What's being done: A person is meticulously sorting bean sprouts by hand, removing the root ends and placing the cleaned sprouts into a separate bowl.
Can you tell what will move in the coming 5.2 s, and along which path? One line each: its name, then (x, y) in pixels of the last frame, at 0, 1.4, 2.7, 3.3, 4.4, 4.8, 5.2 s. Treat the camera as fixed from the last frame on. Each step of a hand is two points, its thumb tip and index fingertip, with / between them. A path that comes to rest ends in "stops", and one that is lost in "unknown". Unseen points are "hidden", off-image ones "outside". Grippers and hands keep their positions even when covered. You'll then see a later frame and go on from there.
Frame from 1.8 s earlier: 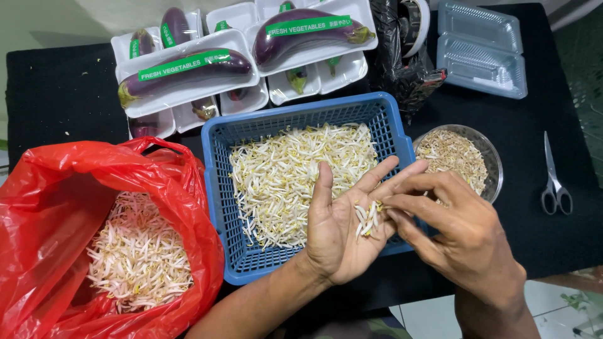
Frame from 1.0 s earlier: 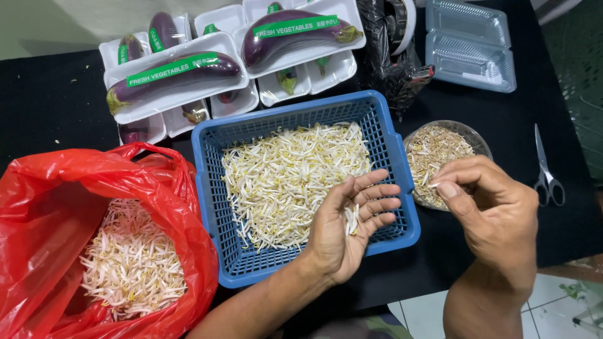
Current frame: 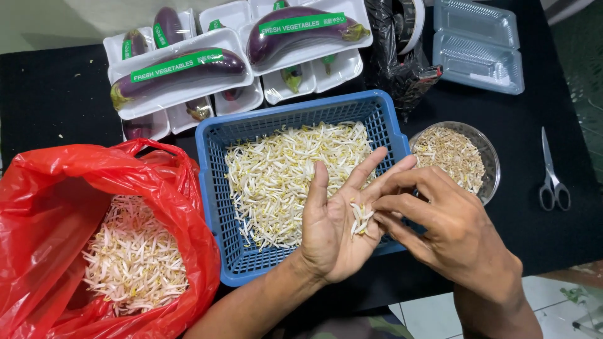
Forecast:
small handful of bean sprouts: (361, 218) (380, 220) (355, 214) (357, 216) (355, 223) stops
left hand: (320, 162)/(388, 151) (385, 190)/(385, 191) (311, 164)/(381, 152) (310, 163)/(381, 146) (343, 175)/(384, 180) (312, 166)/(383, 149) (313, 170)/(377, 149)
right hand: (378, 218)/(372, 201) (391, 195)/(393, 199) (463, 170)/(464, 156) (372, 230)/(375, 224) (398, 184)/(397, 194) (459, 179)/(454, 173) (360, 219)/(362, 208)

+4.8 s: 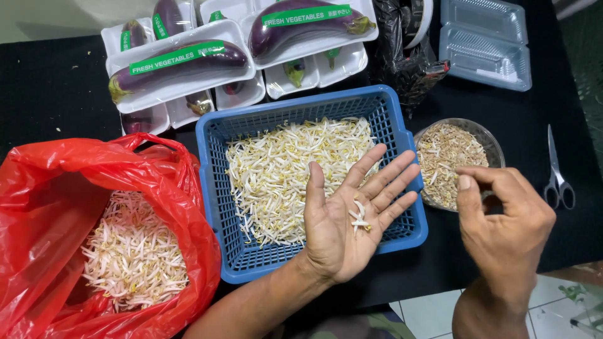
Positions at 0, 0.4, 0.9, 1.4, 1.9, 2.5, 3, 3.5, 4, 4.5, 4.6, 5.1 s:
small handful of bean sprouts: (359, 218) (359, 221) (356, 221) (354, 221) (352, 221) (362, 225) (352, 220) (361, 224) (371, 203) (384, 215) (384, 215) (375, 193)
left hand: (314, 162)/(386, 146) (314, 167)/(380, 146) (384, 199)/(388, 174) (384, 192)/(380, 182) (323, 170)/(376, 167) (323, 163)/(393, 153) (343, 175)/(389, 170) (325, 166)/(398, 160) (352, 185)/(384, 169) (377, 187)/(380, 185) (374, 185)/(376, 180) (371, 185)/(371, 178)
right hand: (463, 177)/(459, 171) (362, 218)/(364, 206) (391, 186)/(390, 177) (393, 182)/(392, 183) (426, 169)/(424, 179) (374, 226)/(364, 209) (405, 191)/(404, 189) (372, 224)/(368, 205) (380, 207)/(382, 199) (408, 184)/(407, 182) (407, 186)/(405, 182) (399, 189)/(394, 196)

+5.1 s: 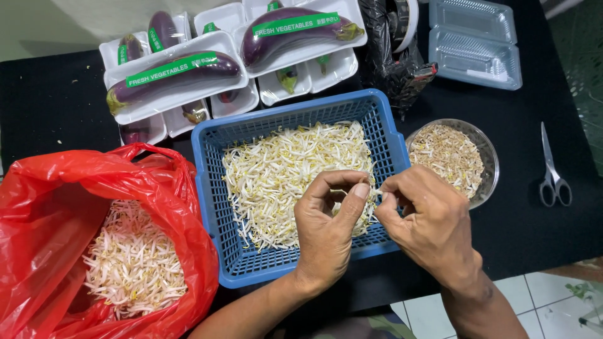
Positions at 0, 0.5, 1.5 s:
left hand: (364, 186)/(364, 179) (381, 194)/(383, 185) (362, 188)/(364, 169)
right hand: (392, 189)/(388, 197) (451, 176)/(448, 169) (471, 166)/(472, 161)

